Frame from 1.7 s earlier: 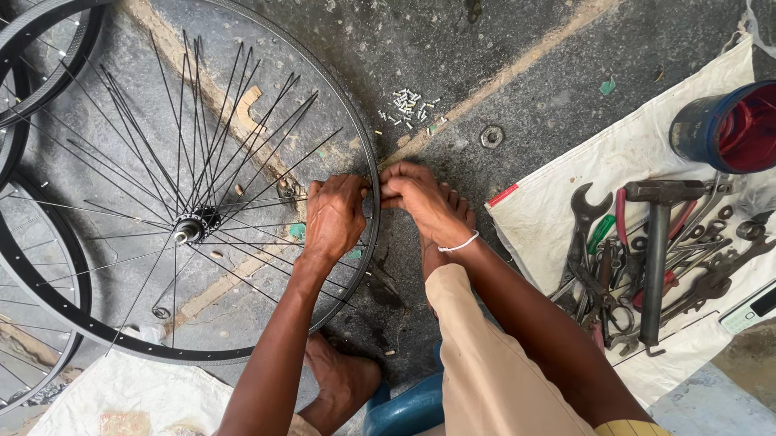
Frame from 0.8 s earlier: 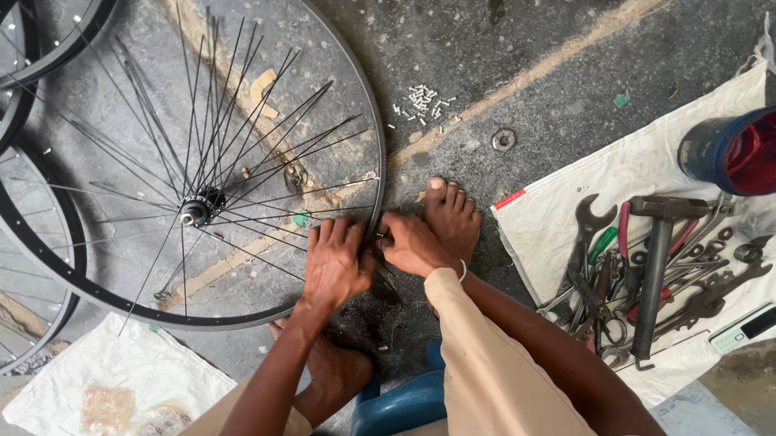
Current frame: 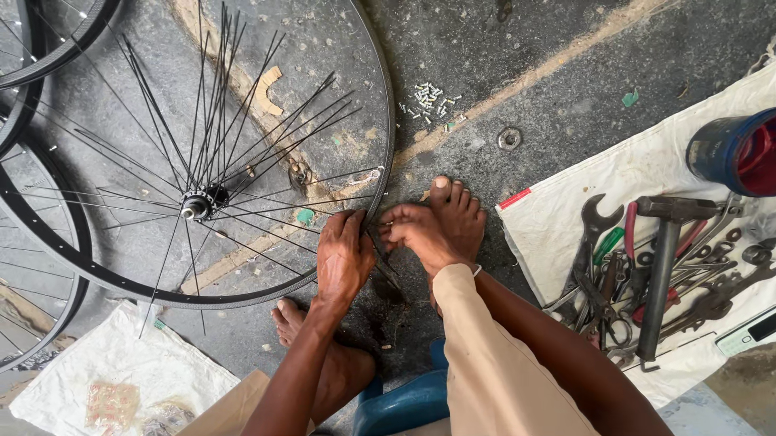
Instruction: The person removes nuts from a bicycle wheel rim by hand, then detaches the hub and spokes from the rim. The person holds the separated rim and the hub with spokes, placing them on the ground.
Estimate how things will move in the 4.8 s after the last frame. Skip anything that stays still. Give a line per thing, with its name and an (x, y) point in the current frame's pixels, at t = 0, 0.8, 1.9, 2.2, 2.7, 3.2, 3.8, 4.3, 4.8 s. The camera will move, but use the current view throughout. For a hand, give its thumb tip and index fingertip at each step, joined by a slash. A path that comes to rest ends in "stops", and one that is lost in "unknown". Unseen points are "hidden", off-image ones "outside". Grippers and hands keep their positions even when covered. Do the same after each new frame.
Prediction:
black bicycle wheel rim: (177, 115) (178, 117) (173, 112) (172, 114) (185, 116) (184, 112) (176, 123) (179, 119) (201, 128)
black hub with spokes: (204, 202) (204, 202) (204, 202) (204, 202) (204, 202) (204, 202) (203, 212) (209, 203) (224, 206)
left hand: (358, 238)/(358, 211) (357, 237)/(357, 213) (353, 239)/(356, 213) (357, 236)/(355, 212) (355, 187)/(352, 177) (348, 181)/(347, 172) (350, 186)/(362, 180) (344, 187)/(373, 176) (354, 195)/(377, 175)
right hand: (388, 224)/(381, 224) (388, 197)/(386, 200) (390, 189)/(393, 189) (411, 169)/(409, 164) (425, 158)/(419, 133) (423, 163)/(426, 148) (384, 197)/(386, 192) (408, 177)/(403, 175) (413, 170)/(411, 172)

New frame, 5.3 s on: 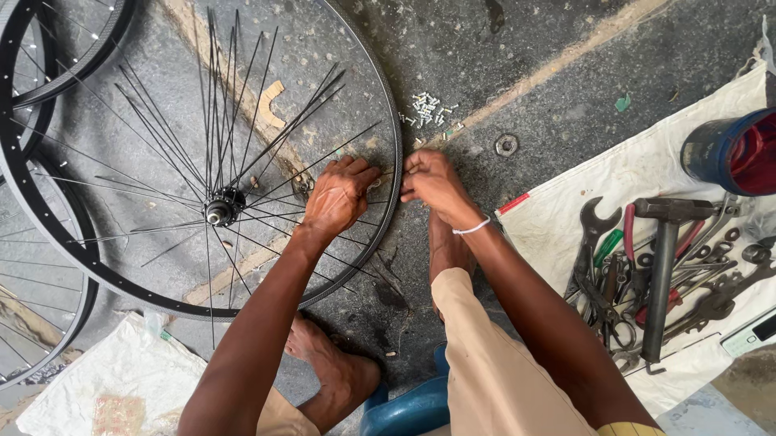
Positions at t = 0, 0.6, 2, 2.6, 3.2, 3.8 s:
black bicycle wheel rim: (199, 133) (201, 132) (191, 187) (191, 187) (191, 187) (226, 186)
black hub with spokes: (224, 207) (227, 206) (208, 210) (208, 210) (208, 210) (250, 218)
left hand: (355, 189)/(377, 170) (356, 190)/(378, 170) (171, 342)/(164, 349) outside (24, 345)/(16, 338) (62, 276)/(75, 272)
right hand: (411, 174)/(403, 170) (409, 170)/(407, 176) (274, 218)/(278, 197) outside outside/(138, 405) (100, 275)/(99, 270)

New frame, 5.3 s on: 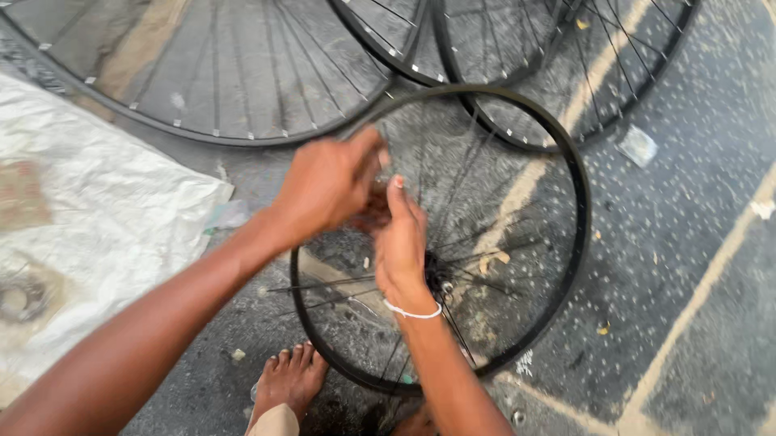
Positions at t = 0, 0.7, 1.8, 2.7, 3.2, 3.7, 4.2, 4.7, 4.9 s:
black hub with spokes: (432, 272) (459, 211) (437, 231) (513, 233) (721, 297) (609, 298) (592, 308) (615, 305) (612, 316)
left hand: (384, 160)/(371, 150) (347, 214)/(335, 220) (293, 246)/(288, 244) (489, 254)/(489, 209) outside (718, 374)/(713, 283) (766, 432)/(753, 300) outside outside
right hand: (393, 188)/(380, 183) (564, 324)/(555, 316) (433, 240)/(453, 218) (536, 263)/(549, 241) outside (759, 371)/(698, 376) outside/(709, 286) outside outside

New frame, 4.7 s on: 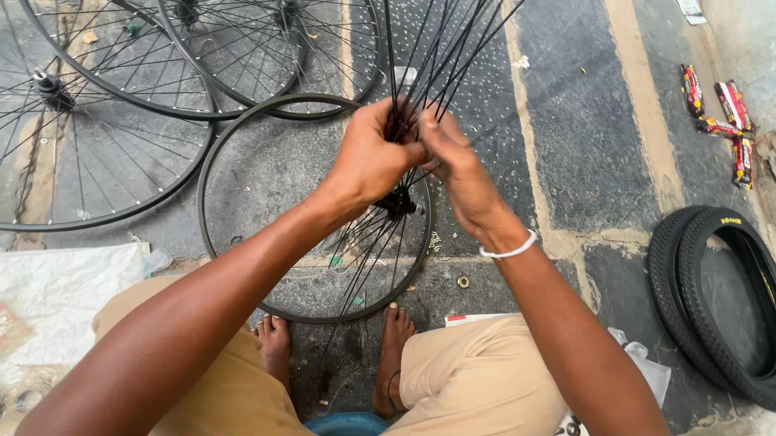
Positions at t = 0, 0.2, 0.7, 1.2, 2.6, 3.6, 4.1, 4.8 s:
black hub with spokes: (395, 200) (396, 208) (400, 184) (368, 151) (330, 157) (373, 192) (360, 156) (318, 103)
left hand: (433, 149)/(430, 129) (441, 164)/(438, 142) (438, 129)/(413, 117) (371, 68)/(344, 70) (357, 100)/(361, 44) (403, 108)/(400, 98) (363, 48)/(338, 8) outside
right hand: (434, 119)/(404, 126) (453, 112)/(413, 115) (468, 134)/(457, 127) (359, 180)/(362, 170) (368, 204)/(377, 207) (417, 129)/(383, 165) (393, 156)/(336, 158) (368, 227)/(378, 227)

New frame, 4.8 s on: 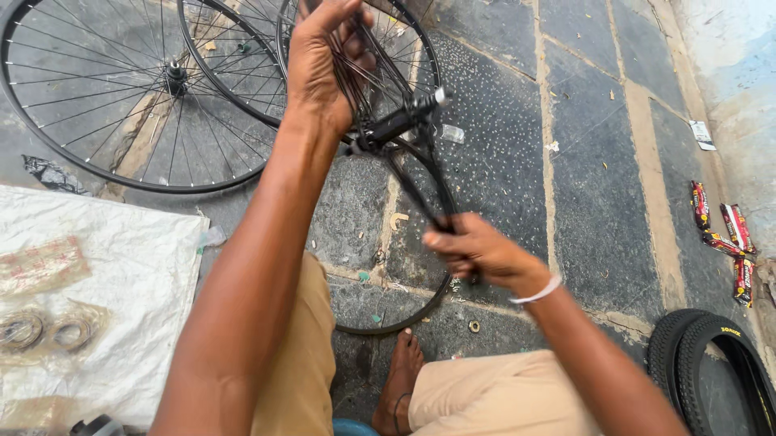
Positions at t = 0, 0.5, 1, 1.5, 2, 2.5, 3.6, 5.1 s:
black bicycle wheel rim: (352, 228) (352, 228) (376, 164) (310, 195) (332, 196) (471, 123) (491, 113) (439, 98)
black hub with spokes: (396, 124) (606, 154) (610, 143) (548, 171) (516, 213) stops
left hand: outside (389, 62)/(356, 43) (368, 185)/(353, 169) (285, 254)/(271, 254) (253, 161)/(245, 173) (463, 113)/(453, 106) (512, 131)/(500, 114) (326, 49)/(326, 21)
right hand: (429, 233)/(434, 236) (717, 224)/(753, 219) (658, 227)/(668, 224) (517, 278)/(529, 281) (505, 315)/(521, 316) (577, 302)/(584, 294) (441, 244)/(443, 246) (529, 144)/(533, 148)

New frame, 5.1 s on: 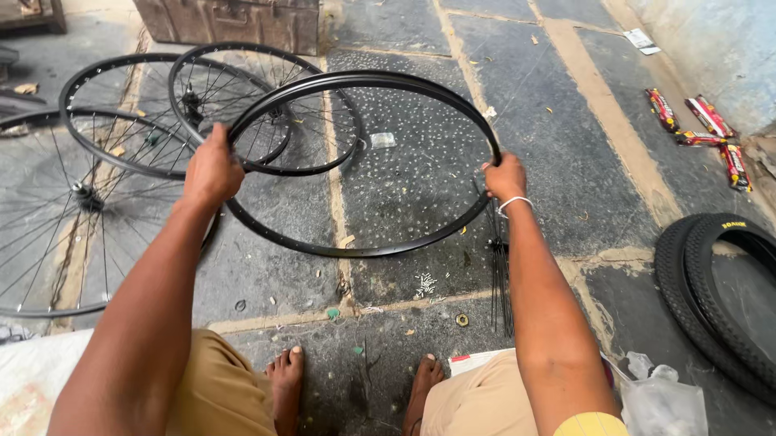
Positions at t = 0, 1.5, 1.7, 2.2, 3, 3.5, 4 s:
black bicycle wheel rim: (361, 163) (359, 173) (356, 181) (354, 207) (338, 193) (342, 205) (348, 204)
left hand: (241, 153)/(231, 128) (286, 128)/(285, 110) (334, 123)/(349, 92) (392, 210)/(393, 175) (372, 219)/(374, 213) (341, 236)/(360, 216) (342, 243)/(385, 203)
right hand: (483, 162)/(490, 163) (479, 154)/(484, 147) (477, 150)/(485, 137) (453, 161)/(451, 129) (404, 211)/(395, 177) (454, 194)/(455, 171) (450, 197)/(455, 173)

